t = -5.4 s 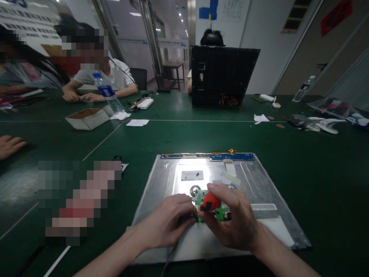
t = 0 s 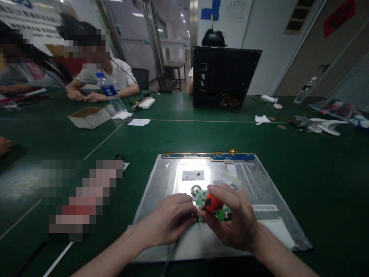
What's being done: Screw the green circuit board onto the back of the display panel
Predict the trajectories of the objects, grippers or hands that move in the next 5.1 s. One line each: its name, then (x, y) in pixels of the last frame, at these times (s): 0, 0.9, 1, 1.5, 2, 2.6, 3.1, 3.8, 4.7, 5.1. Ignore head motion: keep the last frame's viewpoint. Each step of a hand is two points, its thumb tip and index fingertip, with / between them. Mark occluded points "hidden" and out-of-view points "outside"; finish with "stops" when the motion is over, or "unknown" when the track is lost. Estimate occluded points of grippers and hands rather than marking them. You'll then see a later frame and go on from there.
right hand: (168, 213)/(167, 190) (168, 212)/(167, 190) (167, 213)/(167, 190) (167, 214)/(168, 190) (166, 213)/(168, 191) (165, 218)/(165, 197) (156, 204)/(160, 198) (158, 207)/(162, 199) (162, 214)/(162, 204) (161, 215)/(162, 205)

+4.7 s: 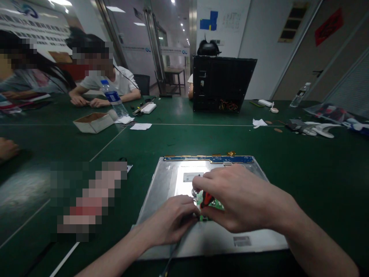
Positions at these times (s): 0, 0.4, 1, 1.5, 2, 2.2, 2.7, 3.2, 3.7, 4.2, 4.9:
right hand: (164, 210)/(163, 201) (162, 211)/(163, 202) (157, 207)/(167, 201) (161, 206)/(168, 202) (162, 209)/(164, 203) (158, 216)/(162, 203) (160, 207)/(162, 200) (156, 208)/(162, 199) (158, 210)/(161, 200) (157, 209)/(162, 198) (162, 210)/(160, 201)

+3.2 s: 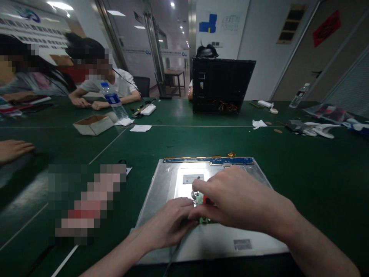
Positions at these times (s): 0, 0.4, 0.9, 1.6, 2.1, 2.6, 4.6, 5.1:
red-handled screwdriver: (206, 201) (206, 202) (207, 202) (205, 204) (204, 204) (205, 202) (200, 206) (202, 206)
right hand: (155, 211)/(161, 201) (157, 212)/(161, 202) (157, 211)/(161, 200) (161, 213)/(159, 203) (159, 214)/(159, 204) (159, 213)/(161, 205) (160, 217)/(160, 208) (161, 213)/(159, 207)

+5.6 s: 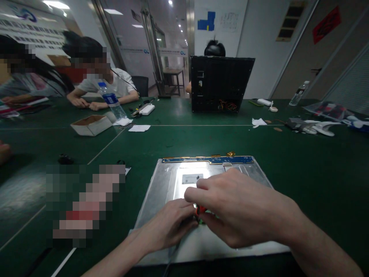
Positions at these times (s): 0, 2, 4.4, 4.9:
right hand: (161, 219)/(157, 212) (157, 210)/(158, 206) (161, 218)/(155, 212) (162, 218)/(158, 213)

